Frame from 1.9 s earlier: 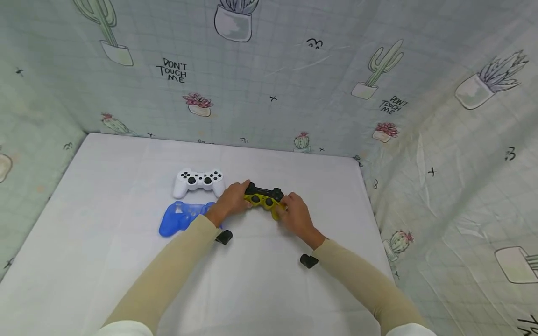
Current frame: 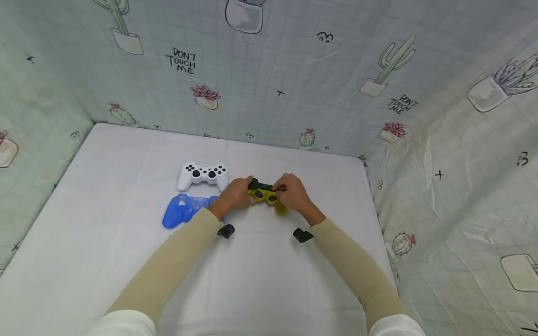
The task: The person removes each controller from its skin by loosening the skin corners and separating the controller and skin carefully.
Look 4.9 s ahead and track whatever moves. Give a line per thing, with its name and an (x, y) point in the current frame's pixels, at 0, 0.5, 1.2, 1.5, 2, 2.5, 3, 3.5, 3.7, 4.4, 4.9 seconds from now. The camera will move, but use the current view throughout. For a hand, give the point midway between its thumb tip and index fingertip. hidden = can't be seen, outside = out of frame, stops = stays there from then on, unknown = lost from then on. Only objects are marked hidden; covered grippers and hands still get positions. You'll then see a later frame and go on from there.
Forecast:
left hand: (252, 188) (252, 188) (252, 188) (252, 188) (247, 193) (245, 194) (248, 194) (247, 199) stops
right hand: (271, 192) (262, 191) (261, 195) (265, 194) (282, 204) (283, 206) (282, 200) (281, 204) (281, 205) stops

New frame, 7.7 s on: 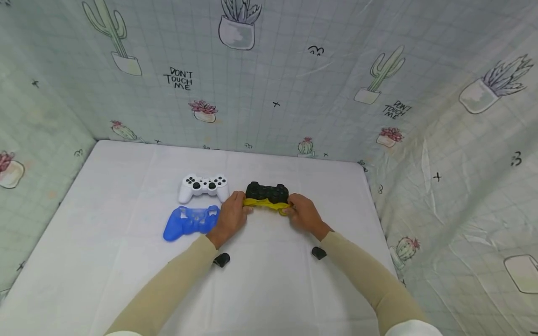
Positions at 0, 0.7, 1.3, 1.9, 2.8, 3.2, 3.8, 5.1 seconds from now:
black game controller: (266, 193) (267, 191) (268, 190) (267, 189) (267, 188) (267, 180) (266, 187) (266, 187)
right hand: (285, 210) (283, 209) (285, 209) (282, 208) (284, 207) (279, 209) (275, 207) (280, 195)

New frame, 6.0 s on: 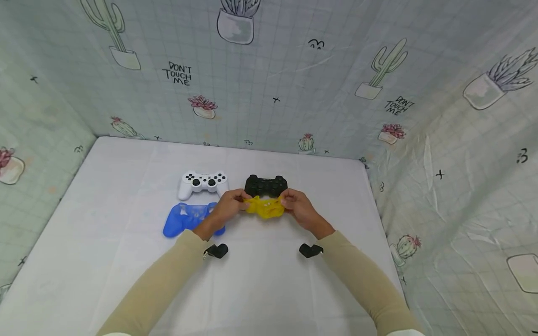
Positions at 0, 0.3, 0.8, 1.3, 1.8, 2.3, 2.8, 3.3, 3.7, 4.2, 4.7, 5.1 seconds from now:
right hand: (278, 201) (273, 202) (268, 206) (276, 202) (285, 194) (280, 199) (278, 197) (277, 206) stops

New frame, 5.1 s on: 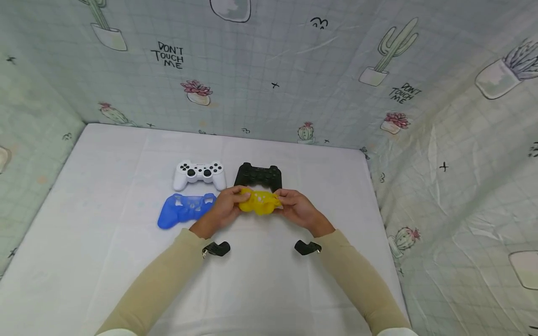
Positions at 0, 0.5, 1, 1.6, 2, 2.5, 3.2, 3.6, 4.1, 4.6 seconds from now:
right hand: (273, 199) (272, 197) (264, 211) (267, 207) (269, 208) (272, 197) (274, 196) (274, 199) (279, 196) (278, 194)

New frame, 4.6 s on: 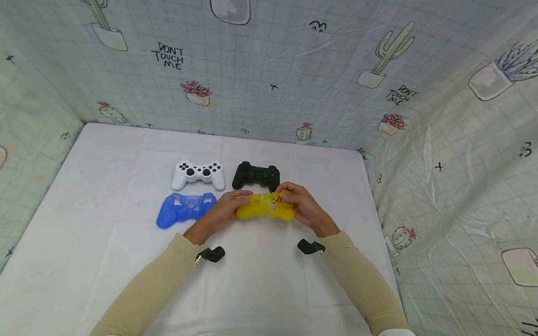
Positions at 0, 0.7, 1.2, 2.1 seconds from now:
left hand: (248, 197) (247, 191) (241, 186) (242, 186)

